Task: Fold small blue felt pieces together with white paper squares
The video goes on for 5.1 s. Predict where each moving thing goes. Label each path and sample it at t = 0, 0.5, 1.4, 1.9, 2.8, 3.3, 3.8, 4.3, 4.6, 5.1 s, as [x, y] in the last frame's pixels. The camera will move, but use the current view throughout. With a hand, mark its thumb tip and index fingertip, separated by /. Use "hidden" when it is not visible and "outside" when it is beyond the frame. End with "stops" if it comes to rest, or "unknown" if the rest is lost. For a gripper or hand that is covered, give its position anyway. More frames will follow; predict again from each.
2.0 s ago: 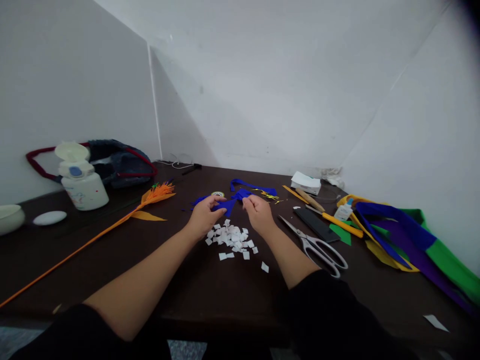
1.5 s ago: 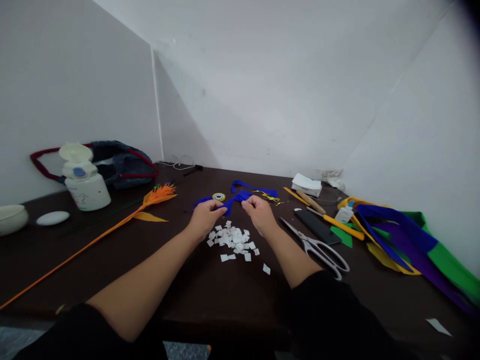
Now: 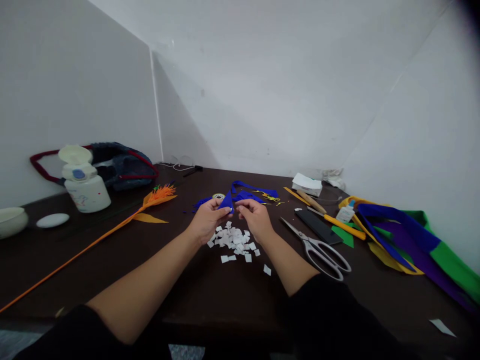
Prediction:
small blue felt piece: [227, 203] [227, 203] [227, 207] [231, 209] [230, 213] [233, 215] [232, 215] [230, 212] [234, 214] [234, 214]
left hand: [231, 209]/[227, 206] [232, 210]/[228, 205] [231, 213]/[230, 214] [232, 214]/[227, 221] [236, 217]/[234, 215] [232, 216]/[229, 217] [231, 212]/[228, 212] [231, 216]/[228, 210] [228, 217]/[229, 210] [232, 216]/[230, 220]
right hand: [240, 208]/[236, 206] [234, 211]/[234, 208] [233, 214]/[234, 211] [239, 210]/[235, 210] [235, 218]/[239, 216] [234, 220]/[238, 215] [236, 212]/[233, 214] [236, 215]/[236, 215] [237, 217]/[238, 214] [240, 214]/[239, 212]

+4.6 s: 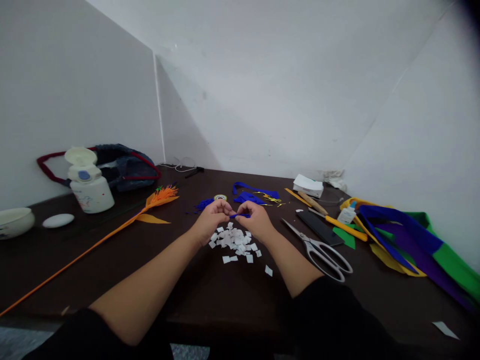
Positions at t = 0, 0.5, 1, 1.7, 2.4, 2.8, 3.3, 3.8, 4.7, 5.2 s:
left hand: [230, 218]/[231, 211] [233, 217]/[232, 221] [231, 217]/[232, 219] [232, 218]/[231, 220] [232, 220]/[230, 219] [232, 220]/[231, 221] [231, 213]/[230, 216] [233, 218]/[229, 219] [236, 221]/[227, 223] [235, 214]/[231, 222]
right hand: [239, 218]/[239, 215] [242, 215]/[240, 213] [237, 216]/[235, 212] [236, 218]/[234, 216] [237, 218]/[235, 217] [237, 218]/[234, 215] [236, 215]/[233, 207] [234, 213]/[233, 212] stops

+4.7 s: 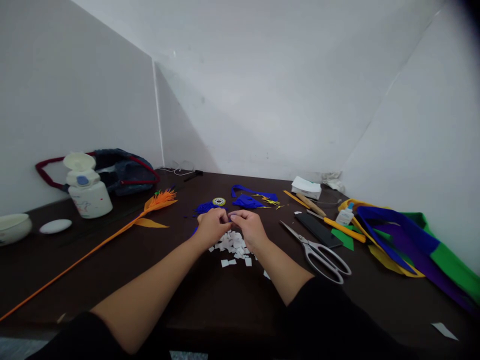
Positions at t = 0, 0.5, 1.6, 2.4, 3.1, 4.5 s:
left hand: [234, 224]/[225, 226] [233, 217]/[229, 226] [235, 223]/[230, 225] [233, 222]/[230, 225] [234, 222]/[230, 225] [237, 220]/[235, 228]
right hand: [232, 218]/[230, 215] [234, 216]/[231, 214] [234, 213]/[234, 218] [234, 215]/[232, 217] [235, 212]/[239, 220] [241, 206]/[238, 214]

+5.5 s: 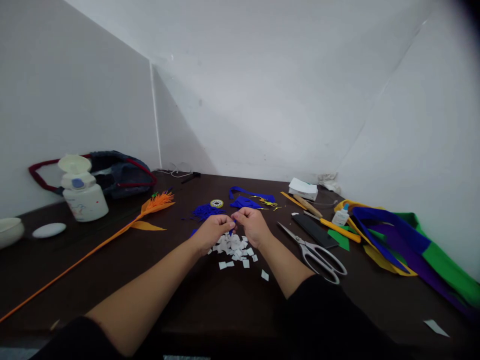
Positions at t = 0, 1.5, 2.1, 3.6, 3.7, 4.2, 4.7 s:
right hand: [235, 215]/[239, 220] [238, 211]/[248, 220] [239, 210]/[247, 219] [246, 203]/[240, 209] [244, 206]/[239, 209] [242, 207]/[250, 219] [241, 208]/[248, 221]

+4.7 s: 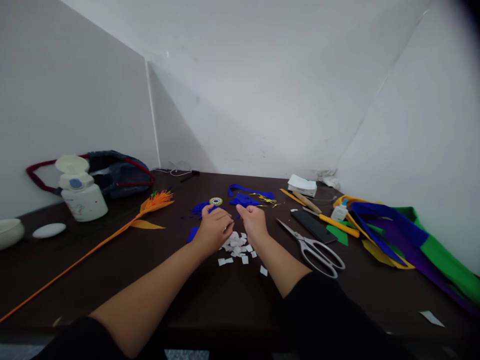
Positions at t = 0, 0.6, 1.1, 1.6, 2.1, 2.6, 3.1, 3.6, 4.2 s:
left hand: [231, 223]/[233, 228] [227, 213]/[230, 219] [234, 222]/[231, 228] [231, 223]/[226, 226] [229, 222]/[224, 225] [230, 223]/[224, 225] [222, 212]/[219, 218] [230, 222]/[227, 226] [232, 224]/[229, 227]
right hand: [239, 206]/[247, 218] [243, 204]/[249, 216] [237, 207]/[247, 219] [237, 207]/[244, 220] [237, 209]/[235, 209] [235, 209]/[244, 219] stops

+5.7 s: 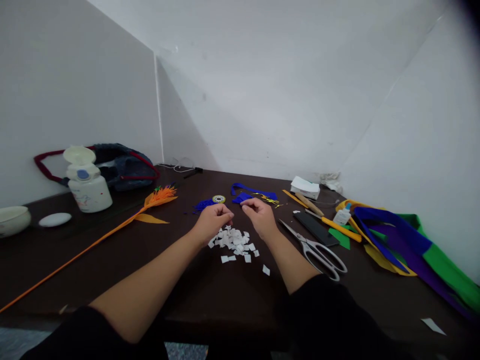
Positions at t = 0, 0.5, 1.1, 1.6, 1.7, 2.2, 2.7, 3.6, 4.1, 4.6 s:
small blue felt piece: [235, 213] [235, 215] [236, 215] [236, 217] [237, 216] [232, 212] [237, 215] [199, 213] hidden hidden
left hand: [233, 215]/[231, 219] [233, 216]/[231, 220] [235, 217]/[232, 221] [234, 219]/[234, 222] [234, 219]/[235, 221] [234, 212]/[232, 219] [238, 220]/[236, 225] [200, 213]/[198, 215] [203, 217]/[207, 218] [205, 227]/[206, 220]
right hand: [246, 206]/[242, 206] [241, 214]/[237, 215] [241, 216]/[238, 217] [240, 218]/[239, 220] [243, 216]/[242, 219] [237, 214]/[233, 209] [239, 208]/[242, 212] [245, 212]/[246, 215] [250, 212]/[248, 214] [245, 225]/[238, 218]

